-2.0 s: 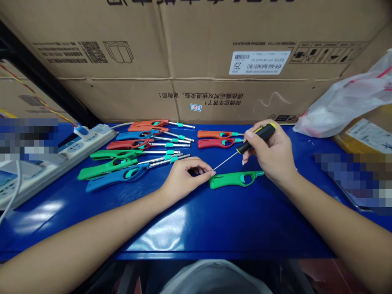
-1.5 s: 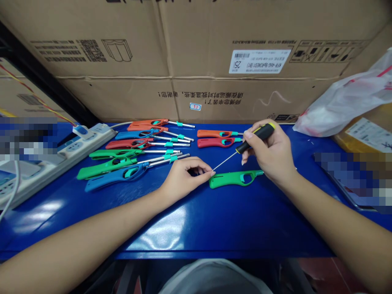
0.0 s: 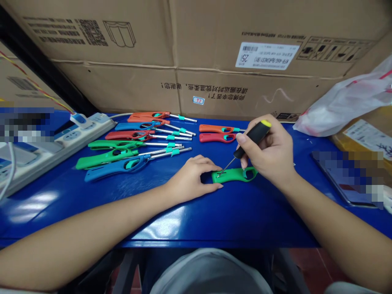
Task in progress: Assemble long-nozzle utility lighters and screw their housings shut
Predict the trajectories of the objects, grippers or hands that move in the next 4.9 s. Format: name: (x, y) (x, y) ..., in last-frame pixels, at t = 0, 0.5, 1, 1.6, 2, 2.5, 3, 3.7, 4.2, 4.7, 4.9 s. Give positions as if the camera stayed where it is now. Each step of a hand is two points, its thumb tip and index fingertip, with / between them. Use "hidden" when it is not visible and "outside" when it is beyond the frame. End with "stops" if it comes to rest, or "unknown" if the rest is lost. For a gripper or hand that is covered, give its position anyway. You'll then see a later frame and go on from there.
black and yellow screwdriver: (247, 142) (246, 145) (247, 147) (246, 150) (233, 145) (228, 147) (231, 146) (231, 149) stops
right hand: (234, 134)/(250, 135) (231, 139)/(248, 138) (231, 144)/(249, 141) (229, 148)/(247, 145) (226, 147)/(221, 125) (215, 149)/(222, 144) (224, 146)/(220, 140) (221, 149)/(226, 147) (224, 149)/(228, 145) unknown

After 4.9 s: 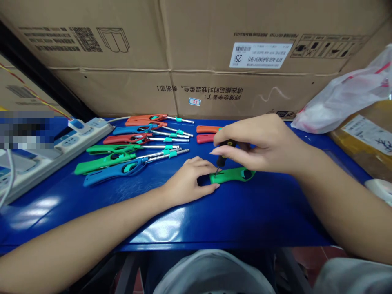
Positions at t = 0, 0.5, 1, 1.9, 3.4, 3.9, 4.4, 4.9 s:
black and yellow screwdriver: (225, 151) (229, 148) (227, 149) (227, 150) (225, 152) (224, 152) (222, 151) (231, 138)
right hand: (217, 154)/(217, 150) (220, 157)/(222, 149) (214, 156)/(223, 148) (215, 154)/(217, 147) (225, 161)/(217, 154) (222, 156)/(204, 145) (214, 165)/(210, 150) (222, 148)/(229, 137)

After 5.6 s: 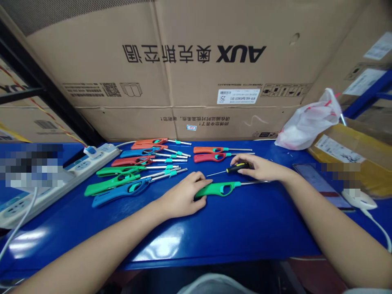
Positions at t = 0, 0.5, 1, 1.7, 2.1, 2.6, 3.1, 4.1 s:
black and yellow screwdriver: (233, 169) (246, 142) (263, 133) (239, 161) (239, 163) (239, 162) (242, 163) (242, 163)
green utility lighter: (221, 189) (215, 176) (219, 165) (224, 152) (221, 153) stops
red utility lighter: (213, 158) (213, 158) (222, 155) (225, 146) (221, 146) (217, 148) stops
orange utility lighter: (213, 150) (213, 150) (221, 149) (223, 141) (219, 140) (215, 143) stops
blue lighter body housing: (122, 191) (122, 191) (122, 191) (122, 191) (122, 191) (120, 198) (158, 195) (214, 197)
metal lighter nozzle with igniter wires: (163, 176) (163, 176) hidden hidden hidden (178, 174) (213, 193) hidden
left hand: (205, 197)/(216, 183) (207, 181)/(207, 172) (217, 170)/(223, 154) (223, 157)/(223, 145) (209, 158)/(212, 145) (164, 179)/(165, 177) (208, 201)/(212, 182) (198, 200)/(203, 191)
right hand: (238, 171)/(233, 167) (247, 147)/(244, 141) (257, 139)/(255, 131) (245, 163)/(240, 159) (245, 165)/(240, 163) (244, 165)/(238, 162) (227, 184)/(224, 179) (225, 198)/(217, 185)

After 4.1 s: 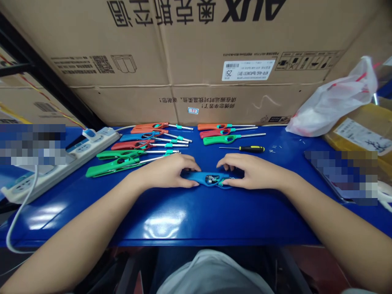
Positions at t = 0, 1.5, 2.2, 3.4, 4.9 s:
blue lighter body housing: (209, 180) (220, 180) stops
blue lighter housing cover: (205, 177) (216, 162) (216, 160) (221, 160) (225, 200)
clear lighter fuel tank: hidden (207, 175) (208, 178) (211, 171) (213, 163)
teal lighter trigger: (223, 182) (226, 179) (226, 180) (227, 173) (227, 173)
left hand: (197, 185)/(203, 176) (205, 181)/(212, 157) (205, 186)/(208, 178) (213, 191)/(212, 177) (208, 164)/(212, 160)
right hand: (225, 184)/(218, 171) (229, 157)/(235, 165) (236, 180)/(231, 178) (231, 168)/(231, 160) (224, 163)/(225, 167)

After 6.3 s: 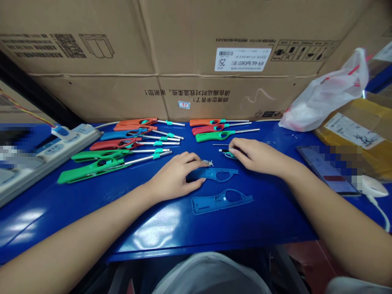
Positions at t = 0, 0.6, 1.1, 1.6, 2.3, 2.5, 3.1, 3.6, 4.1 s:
blue lighter body housing: (214, 175) (215, 175) (215, 175) (215, 175) (215, 175) (216, 176) (208, 160) stops
clear lighter fuel tank: (205, 163) (203, 160) (203, 160) (203, 160) (196, 149) (192, 148) stops
teal lighter trigger: (228, 154) (222, 163) hidden hidden (225, 151) stops
metal lighter nozzle with igniter wires: hidden hidden hidden (253, 182) (246, 182) (246, 183) (232, 164) (230, 168) (226, 169)
left hand: (204, 179)/(211, 166) (205, 171)/(209, 169) (206, 179)/(209, 177) (209, 192)/(214, 190) (198, 166)/(203, 151) (204, 180)/(209, 170) (196, 162)/(206, 157) (201, 168)/(202, 171) (202, 174)/(208, 170)
right hand: (231, 152)/(233, 156) (221, 165)/(218, 166) (227, 170)/(230, 169) (228, 173)/(230, 171) (244, 178)/(239, 179) (250, 185)/(247, 183) (234, 167)/(234, 165) (233, 173)/(233, 170) (228, 171)/(228, 170)

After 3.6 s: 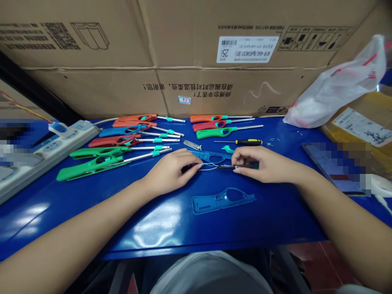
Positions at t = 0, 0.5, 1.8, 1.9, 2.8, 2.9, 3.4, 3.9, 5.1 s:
metal lighter nozzle with igniter wires: (232, 167) (228, 167) (224, 168) (224, 168) (223, 170) (222, 170) (220, 169) (219, 168) (218, 173)
left hand: (201, 166)/(203, 169) (202, 172)/(209, 168) (207, 173)/(216, 169) (208, 174)/(215, 169) (209, 174)/(216, 173) (209, 174)/(215, 174) (211, 178)/(216, 165) (209, 177)/(215, 167) (208, 175)/(214, 173)
right hand: (235, 171)/(235, 168) (229, 169)/(229, 168) (224, 171)/(219, 170) (224, 172)/(219, 171) (222, 174)/(219, 173) (222, 173)/(219, 174) (223, 172)/(219, 174) (224, 169)/(217, 171) (224, 174)/(220, 178)

